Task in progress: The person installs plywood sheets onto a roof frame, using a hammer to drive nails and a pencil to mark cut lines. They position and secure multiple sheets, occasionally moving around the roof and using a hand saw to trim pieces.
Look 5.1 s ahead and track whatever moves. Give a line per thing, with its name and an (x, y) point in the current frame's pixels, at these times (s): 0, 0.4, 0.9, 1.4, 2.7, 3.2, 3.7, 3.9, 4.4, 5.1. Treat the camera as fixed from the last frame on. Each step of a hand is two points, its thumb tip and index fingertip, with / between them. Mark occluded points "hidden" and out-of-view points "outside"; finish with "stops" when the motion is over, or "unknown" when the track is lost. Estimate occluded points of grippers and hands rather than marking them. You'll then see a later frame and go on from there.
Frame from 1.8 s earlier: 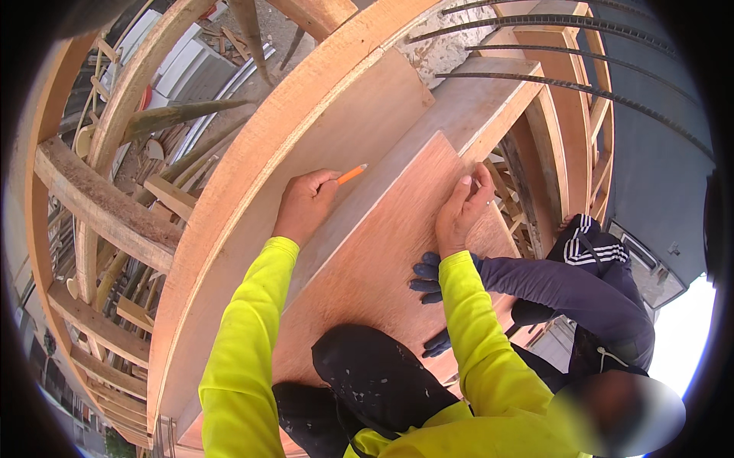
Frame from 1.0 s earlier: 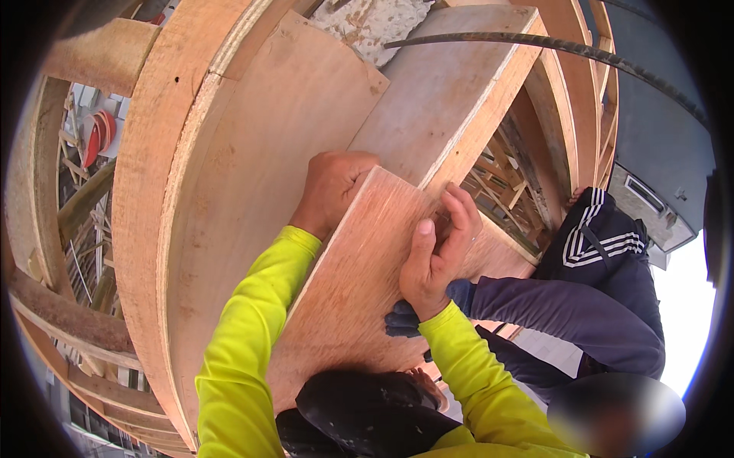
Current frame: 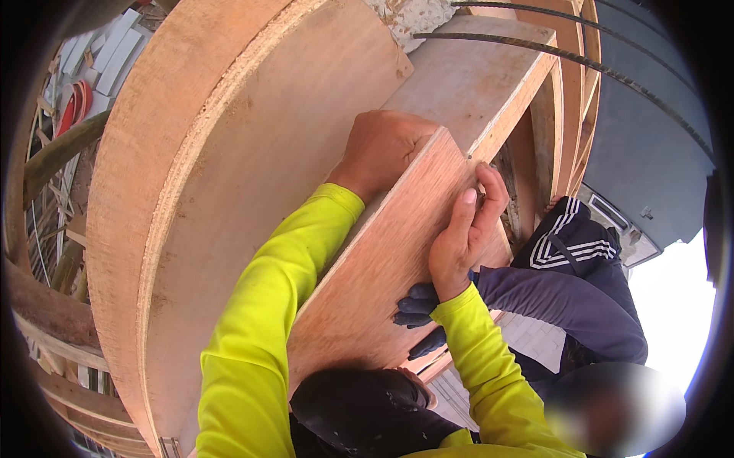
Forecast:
orange pencil: hidden hidden hidden (323, 177) (258, 275) (225, 321) (208, 354) (202, 364) (194, 377) (209, 425)
left hand: (434, 148)/(418, 149) (434, 150)/(432, 143) (426, 148)/(429, 143) (402, 197)/(397, 193) (312, 316)/(300, 317) (267, 358)/(264, 360) (244, 390)/(241, 391) (237, 397)/(237, 396) (229, 407)/(224, 405) (215, 421)/(207, 418)
right hand: (466, 193)/(479, 168) (467, 192)/(480, 167) (467, 194)/(479, 166) (484, 187)/(488, 161) (495, 164)/(500, 145) (512, 139)/(519, 127) (529, 126)/(540, 116) (531, 125)/(541, 113) (532, 123)/(545, 107) (360, 271)/(416, 218)

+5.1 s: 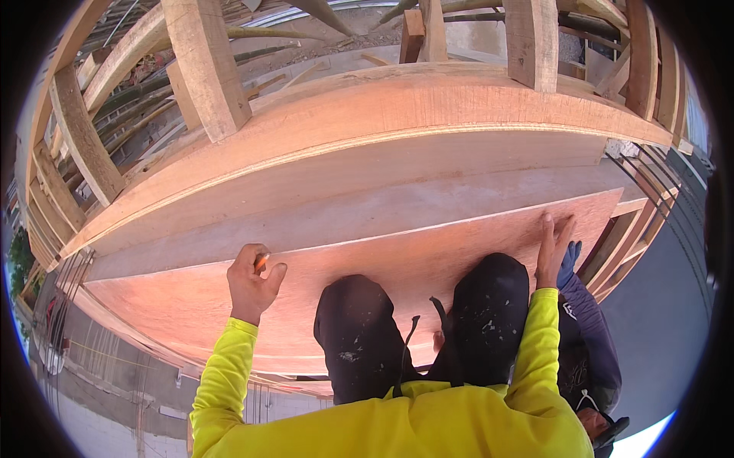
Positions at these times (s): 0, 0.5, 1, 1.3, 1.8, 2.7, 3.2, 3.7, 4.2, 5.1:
orange pencil: (260, 262) (272, 245) (274, 223) hidden hidden (75, 371) (101, 385) (100, 363) (131, 387) (146, 396)
left hand: (278, 261)/(267, 251) (286, 254)/(268, 249) (282, 234)/(276, 231) (308, 272)/(335, 249) outside (242, 436)/(246, 433) (182, 428)/(183, 423) (174, 411)/(174, 407) (186, 398)/(187, 396) (184, 397)/(185, 395)
right hand: (551, 218)/(578, 216) (521, 206)/(555, 195) (537, 201)/(557, 188) (584, 270)/(587, 252) outside (66, 376)/(66, 374) (100, 388)/(100, 385) (100, 365)/(99, 363) (129, 387)/(129, 387) (147, 397)/(147, 395)

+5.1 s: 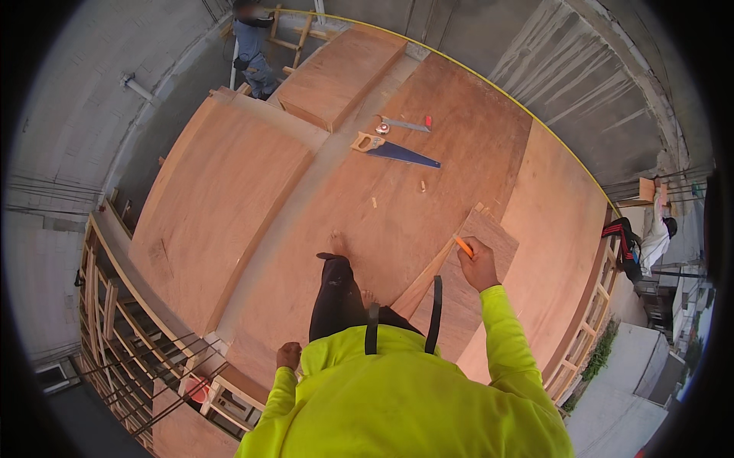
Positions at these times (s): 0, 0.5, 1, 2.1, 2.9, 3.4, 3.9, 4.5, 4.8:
orange pencil: (464, 246) (438, 202) (407, 121) (434, 166) (357, 252) (286, 328) (330, 428) (371, 416) (370, 408)
blue hand saw with wooden handle: (393, 151) (393, 151) (393, 151) (393, 162) (434, 152) (434, 222) (422, 393) (412, 401) (409, 385)
metal try square with red handle: (409, 125) (409, 125) (405, 124) (442, 162) (341, 296) (260, 320) (318, 399) (369, 395) (369, 391)
small tape measure: (382, 128) (382, 128) (385, 127) (363, 152) (408, 136) (416, 191) (435, 376) (422, 393) (413, 374)
left hand: (298, 347)/(299, 345) (306, 183)/(304, 182) (385, 133)/(383, 125) (366, 154)/(359, 152) (412, 124)/(406, 135) (429, 180)/(421, 182) (438, 357)/(437, 354) (426, 377)/(427, 375) (419, 360)/(418, 356)
right hand: (460, 254)/(461, 249) (439, 212)/(441, 212) (414, 131)/(413, 125) (429, 169)/(429, 170) (332, 287)/(329, 291) (265, 305)/(264, 305) (325, 397)/(322, 394) (372, 393)/(366, 388) (374, 389)/(372, 384)

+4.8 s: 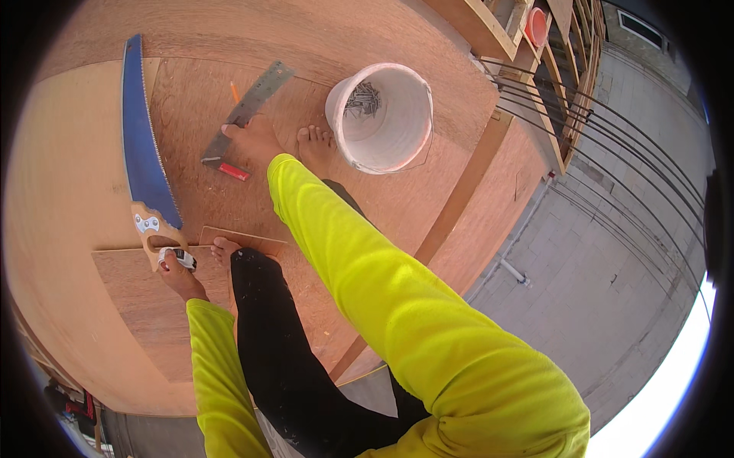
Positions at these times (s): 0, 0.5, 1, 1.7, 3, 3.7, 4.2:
orange pencil: (235, 94) (299, 97) (395, 118) (404, 123) hidden hidden hidden
blue hand saw with wooden handle: (145, 160) (160, 118) (167, 125) (167, 125) (167, 125) hidden hidden
small tape measure: (178, 259) (191, 181) (222, 141) (241, 130) hidden hidden hidden
left hand: (172, 245)/(176, 244) (209, 183)/(181, 194) (245, 160)/(202, 144) (231, 400)/(208, 392) unknown
right hand: (232, 123)/(238, 126) (289, 119)/(288, 120) (378, 144)/(373, 142) (435, 273)/(431, 252) outside unknown

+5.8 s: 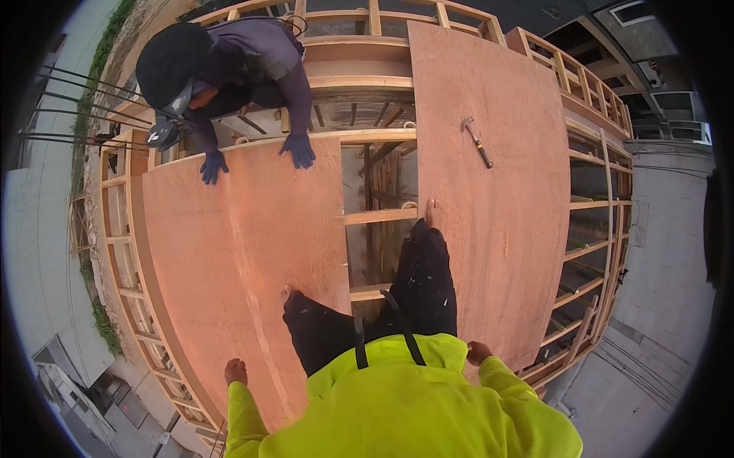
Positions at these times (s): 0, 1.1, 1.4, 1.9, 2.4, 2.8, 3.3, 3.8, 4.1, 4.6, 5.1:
claw hammer with black and yellow grip: (477, 142) (458, 164) (403, 162) (334, 140) (330, 140) (330, 143) (330, 141) (330, 139) (372, 170) (469, 188) (530, 202)
left hand: (240, 361)/(239, 359) (372, 220)/(368, 216) (417, 233)/(414, 226) (334, 242)/(332, 236) (331, 237)/(329, 232) (332, 239)/(331, 234) (330, 242)/(330, 236) (325, 234)/(324, 227) (331, 230)/(332, 228) (426, 175)/(427, 176) (482, 171)/(464, 170)
right hand: (464, 352)/(467, 346) (457, 183)/(458, 180) (399, 179)/(400, 179) (331, 149)/(335, 150) (333, 150)/(334, 155) (333, 150)/(336, 156) (329, 152)/(333, 156) (329, 144)/(331, 146) (388, 195)/(387, 195) (468, 222)/(464, 220) (521, 215)/(519, 216)

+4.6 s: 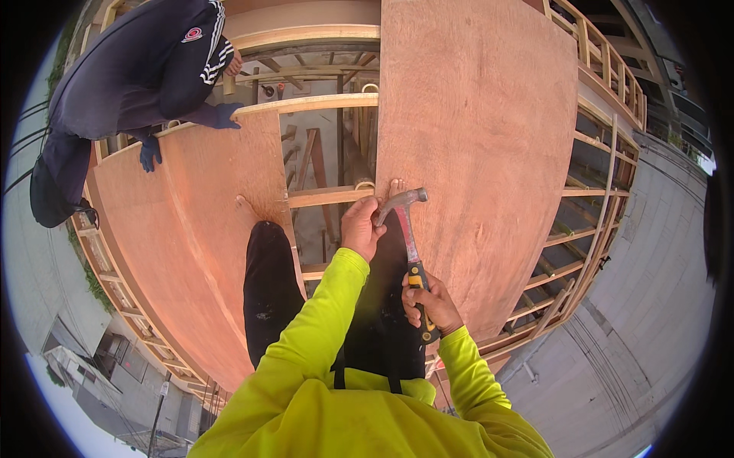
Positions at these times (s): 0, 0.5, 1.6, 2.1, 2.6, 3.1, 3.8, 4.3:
claw hammer with black and yellow grip: (414, 263) (503, 255) (127, 258) (70, 244) (71, 199) (102, 154) (100, 159) (49, 178)
left hand: (372, 198)/(374, 199) (462, 176)/(441, 167) (221, 350)/(225, 344) (220, 363)/(223, 362) (177, 371)/(181, 367) (147, 383)/(155, 381) (128, 394)/(135, 392) (119, 328)/(124, 324)
right hand: (409, 290)/(406, 281) (496, 257)/(494, 255) (140, 277)/(129, 253) (74, 252)/(75, 248) (73, 204)/(73, 201) (104, 160)/(106, 157) (102, 165)/(103, 163) (49, 184)/(50, 180)

